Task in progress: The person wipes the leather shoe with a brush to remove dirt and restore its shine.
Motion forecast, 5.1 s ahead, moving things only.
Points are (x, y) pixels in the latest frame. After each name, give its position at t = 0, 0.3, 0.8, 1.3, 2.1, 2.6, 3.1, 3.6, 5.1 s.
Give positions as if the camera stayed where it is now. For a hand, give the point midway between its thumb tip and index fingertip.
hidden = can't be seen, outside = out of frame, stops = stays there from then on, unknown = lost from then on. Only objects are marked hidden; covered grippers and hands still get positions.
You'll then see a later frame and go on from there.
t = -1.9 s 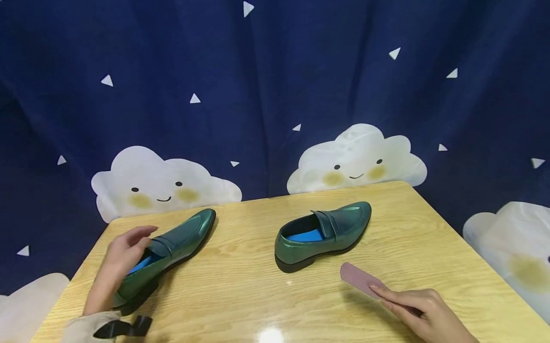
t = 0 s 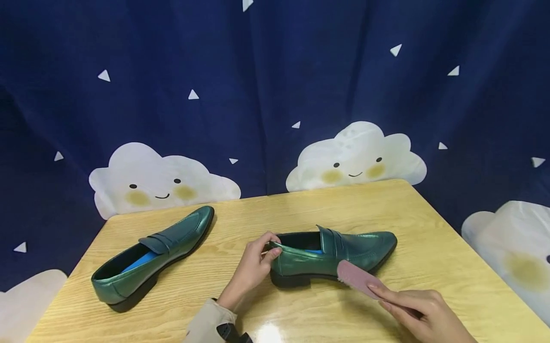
green leather loafer: (332, 257) (342, 292) (339, 286) stops
pink shoe brush: (369, 284) (350, 302) (315, 300) (306, 294) (309, 281) (307, 280) (306, 279) (307, 279) (301, 303)
left hand: (283, 248) (280, 268) (282, 259) (291, 281) (294, 283) (295, 284) (295, 285) stops
right hand: (378, 298) (365, 307) (326, 307) (316, 301) (315, 294) (314, 295) (314, 295) (315, 294) (315, 307)

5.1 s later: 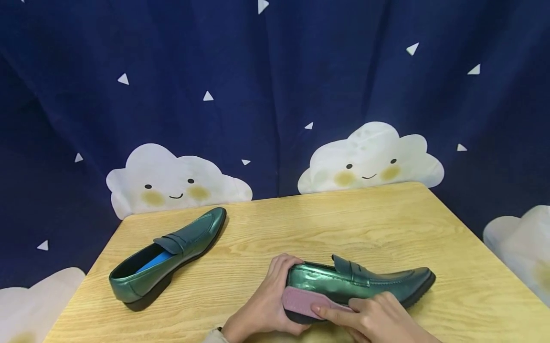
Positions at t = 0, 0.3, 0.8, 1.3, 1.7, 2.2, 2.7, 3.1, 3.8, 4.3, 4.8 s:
pink shoe brush: (316, 307) (322, 291) (316, 311) (321, 300) (330, 301) (340, 293) (344, 288) (352, 282) (378, 260) (356, 285) (368, 292)
right hand: (331, 311) (330, 303) (330, 311) (333, 307) (341, 309) (353, 309) (357, 306) (365, 297) (382, 280) (372, 295) (382, 300)

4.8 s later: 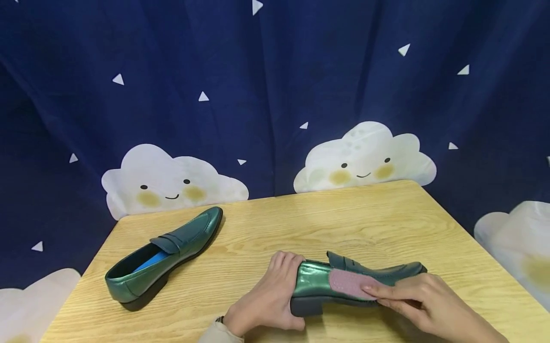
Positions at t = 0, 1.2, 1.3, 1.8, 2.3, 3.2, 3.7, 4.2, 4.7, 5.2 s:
pink shoe brush: (363, 288) (380, 271) (379, 291) (384, 267) (379, 284) (384, 291) (382, 296) (379, 291) (379, 278) (381, 277)
left hand: (308, 289) (303, 289) (303, 289) (295, 288) stops
right hand: (376, 295) (393, 282) (394, 294) (395, 283) (396, 291) (401, 297) (400, 301) (396, 299) (395, 290) (399, 289)

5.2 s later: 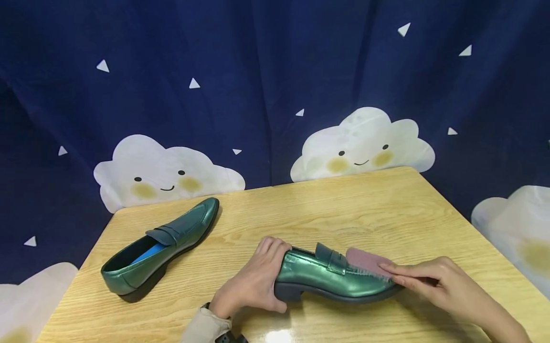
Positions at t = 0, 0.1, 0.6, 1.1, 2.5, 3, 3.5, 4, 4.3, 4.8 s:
green leather loafer: (339, 275) (340, 276) (344, 278) (342, 276) (322, 274) stops
pink shoe brush: (378, 266) (383, 257) (400, 255) (409, 258) (376, 254) (377, 255) (371, 258) (355, 264) (359, 259) (358, 260)
right hand: (396, 277) (399, 273) (412, 268) (426, 270) (388, 265) (385, 266) (382, 268) (368, 271) stops

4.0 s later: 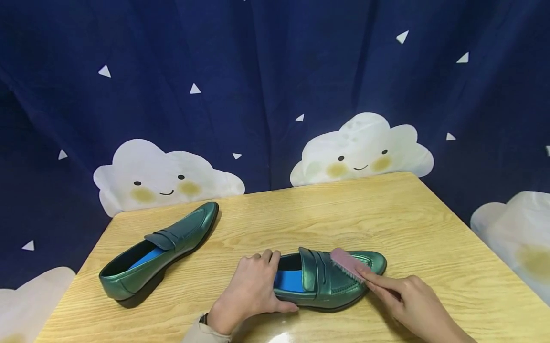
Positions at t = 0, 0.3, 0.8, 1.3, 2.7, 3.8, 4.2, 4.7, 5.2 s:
pink shoe brush: (355, 269) (359, 264) (358, 265) (353, 277) (372, 269) (331, 257) (334, 256) (331, 283) (332, 293)
right hand: (367, 276) (367, 278) (368, 277) (368, 285) (383, 281) (341, 264) (343, 269) (341, 280) (342, 290)

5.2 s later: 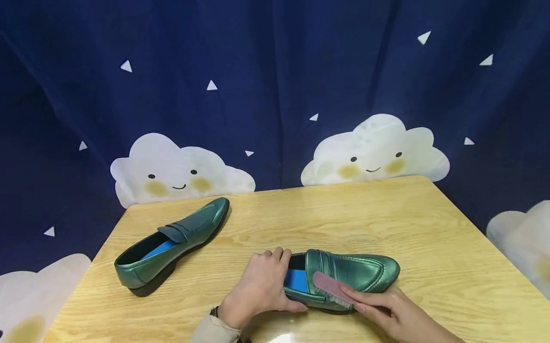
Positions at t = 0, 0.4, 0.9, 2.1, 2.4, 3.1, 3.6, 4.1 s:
pink shoe brush: (342, 293) (347, 268) (352, 279) (351, 305) (335, 257) (329, 277) (336, 256) (348, 304)
right hand: (352, 292) (357, 278) (364, 289) (361, 300) (344, 267) (338, 281) (347, 267) (362, 303)

